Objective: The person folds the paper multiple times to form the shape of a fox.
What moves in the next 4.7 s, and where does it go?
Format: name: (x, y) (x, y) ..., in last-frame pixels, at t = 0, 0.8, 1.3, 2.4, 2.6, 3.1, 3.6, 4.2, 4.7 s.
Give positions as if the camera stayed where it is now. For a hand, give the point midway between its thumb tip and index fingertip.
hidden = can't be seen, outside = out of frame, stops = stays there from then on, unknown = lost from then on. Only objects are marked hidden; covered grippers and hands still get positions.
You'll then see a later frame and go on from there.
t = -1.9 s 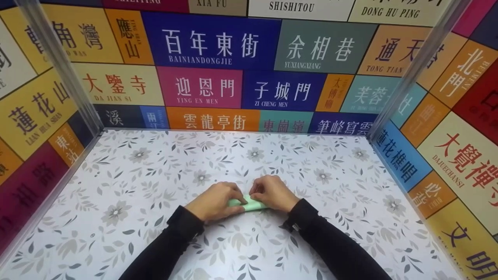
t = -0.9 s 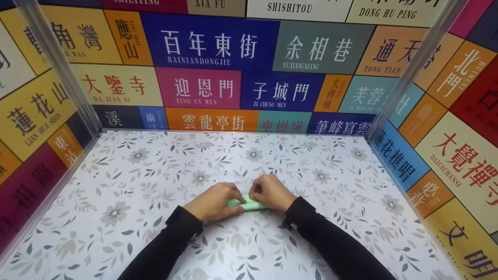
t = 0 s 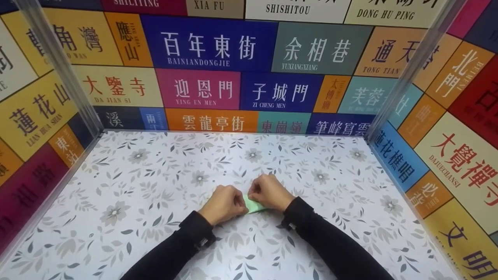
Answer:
left hand: (249, 205) (241, 207) (231, 208) (246, 207) stops
right hand: (257, 193) (257, 192) (256, 192) (257, 192) (256, 192) (256, 193) (256, 198) (253, 207) (256, 207)

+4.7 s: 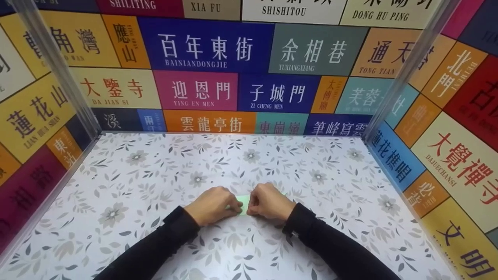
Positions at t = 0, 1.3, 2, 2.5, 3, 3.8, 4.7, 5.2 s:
light green origami paper: (244, 204) (251, 204) (252, 204) stops
right hand: (254, 207) (278, 205) (280, 205) (280, 206) (280, 202) (279, 192) (281, 192) (283, 189)

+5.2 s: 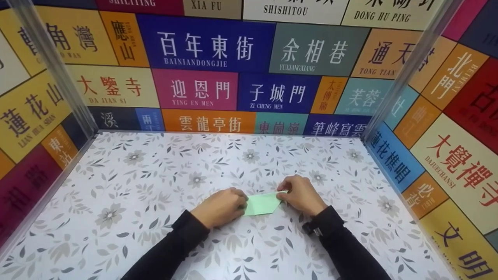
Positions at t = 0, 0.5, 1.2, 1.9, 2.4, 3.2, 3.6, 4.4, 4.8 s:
right hand: (283, 190) (287, 189) (286, 191) (276, 203) (269, 212) (264, 220) (264, 220) stops

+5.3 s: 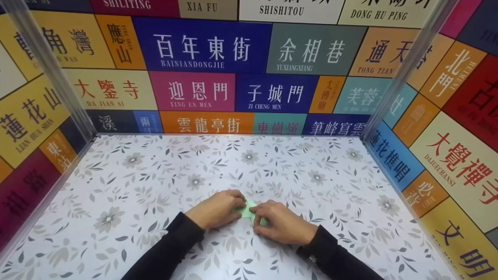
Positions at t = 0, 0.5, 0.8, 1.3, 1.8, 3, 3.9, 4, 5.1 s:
right hand: (261, 225) (260, 226) (260, 226) (259, 226) (264, 207) (258, 196) (264, 201) (265, 202) (275, 209)

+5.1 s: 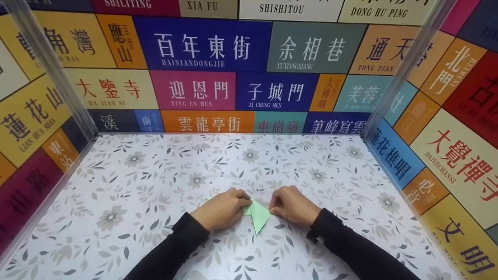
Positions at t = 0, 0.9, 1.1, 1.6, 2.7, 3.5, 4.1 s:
light green origami paper: (256, 211) (255, 211) (255, 212) (253, 211) (245, 205) stops
left hand: (254, 201) (253, 203) (253, 204) (252, 204) (233, 197) (231, 194) (237, 196)
right hand: (276, 207) (272, 200) (269, 196) (265, 200) stops

